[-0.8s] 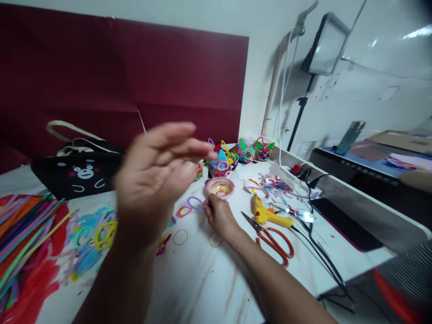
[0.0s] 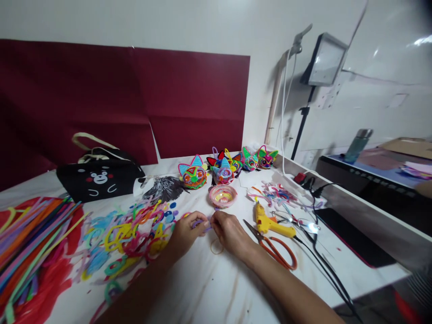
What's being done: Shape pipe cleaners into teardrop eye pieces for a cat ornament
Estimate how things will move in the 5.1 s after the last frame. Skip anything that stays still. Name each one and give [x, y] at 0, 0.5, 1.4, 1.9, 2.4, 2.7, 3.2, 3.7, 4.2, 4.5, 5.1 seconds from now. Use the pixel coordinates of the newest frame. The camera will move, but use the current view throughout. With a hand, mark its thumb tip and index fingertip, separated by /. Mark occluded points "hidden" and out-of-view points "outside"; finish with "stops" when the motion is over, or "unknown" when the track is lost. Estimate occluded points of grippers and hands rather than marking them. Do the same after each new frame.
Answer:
purple pipe cleaner loop: [201, 223] [202, 225] [204, 226] [207, 232] [206, 233] [206, 234] [207, 234] [207, 235] stops
right hand: [214, 223]/[211, 227] [216, 227]/[213, 227] [215, 227]/[215, 219] [209, 226]/[214, 216] [210, 227]/[213, 216] [210, 227]/[215, 215] [211, 226]/[215, 214] [211, 226]/[216, 214] [210, 226]/[216, 215] [210, 226]/[215, 217] [214, 227]/[215, 221]

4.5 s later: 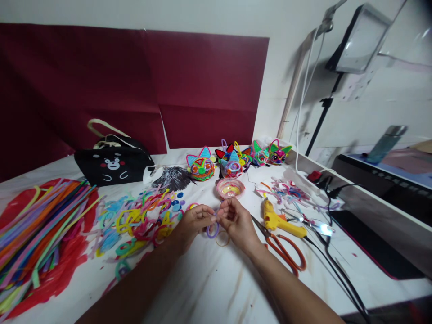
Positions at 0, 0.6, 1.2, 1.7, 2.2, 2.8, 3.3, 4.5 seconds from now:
purple pipe cleaner loop: [213, 229] [213, 229] [212, 227] [210, 221] [212, 224] [212, 221] [215, 222] [214, 239]
yellow hot glue gun: [275, 221] [275, 221] [275, 221] [275, 221] [270, 217] [269, 211] [241, 231] [240, 245]
right hand: [216, 218]/[221, 209] [220, 219]/[221, 213] [221, 219]/[218, 213] [272, 216]/[264, 209] [276, 227]/[276, 218] [277, 223]/[273, 210] [250, 248]/[246, 236] [248, 269]/[241, 251]

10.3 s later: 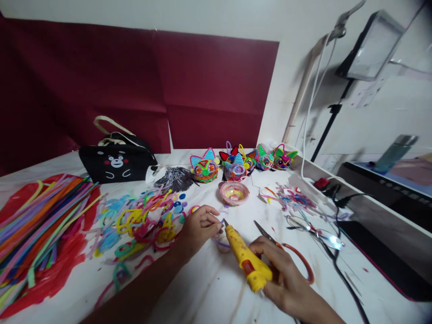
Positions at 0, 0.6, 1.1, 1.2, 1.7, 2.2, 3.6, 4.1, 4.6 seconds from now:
yellow hot glue gun: [248, 259] [248, 260] [247, 261] [247, 261] [247, 264] [247, 262] [247, 266] [294, 248] [279, 240]
right hand: [251, 280]/[247, 265] [251, 279]/[247, 263] [250, 280]/[247, 265] [251, 281]/[247, 266] [249, 282]/[247, 267] [250, 280]/[248, 265] [249, 281]/[248, 267] [300, 264]/[295, 243] [285, 249]/[280, 237]

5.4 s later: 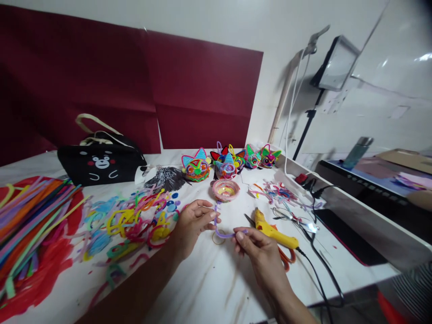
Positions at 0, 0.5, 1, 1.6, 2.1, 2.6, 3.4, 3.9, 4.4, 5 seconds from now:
purple pipe cleaner loop: [219, 230] [221, 227] [220, 227] [221, 227] [222, 229] [222, 230] [224, 237] [225, 238] stops
left hand: [219, 213]/[211, 207] [221, 216]/[212, 209] [220, 217]/[217, 214] [221, 220]/[219, 217] [220, 220]/[219, 217] [220, 222]/[220, 219] [221, 223]/[219, 219] [221, 224]/[219, 223] stops
right hand: [237, 233]/[232, 232] [227, 220]/[226, 217] [222, 217]/[224, 218] [221, 218]/[225, 216] [220, 219]/[223, 217] [222, 216]/[223, 219] [223, 221]/[223, 227] [223, 222]/[223, 228] [223, 223]/[224, 230] [223, 223]/[225, 232]

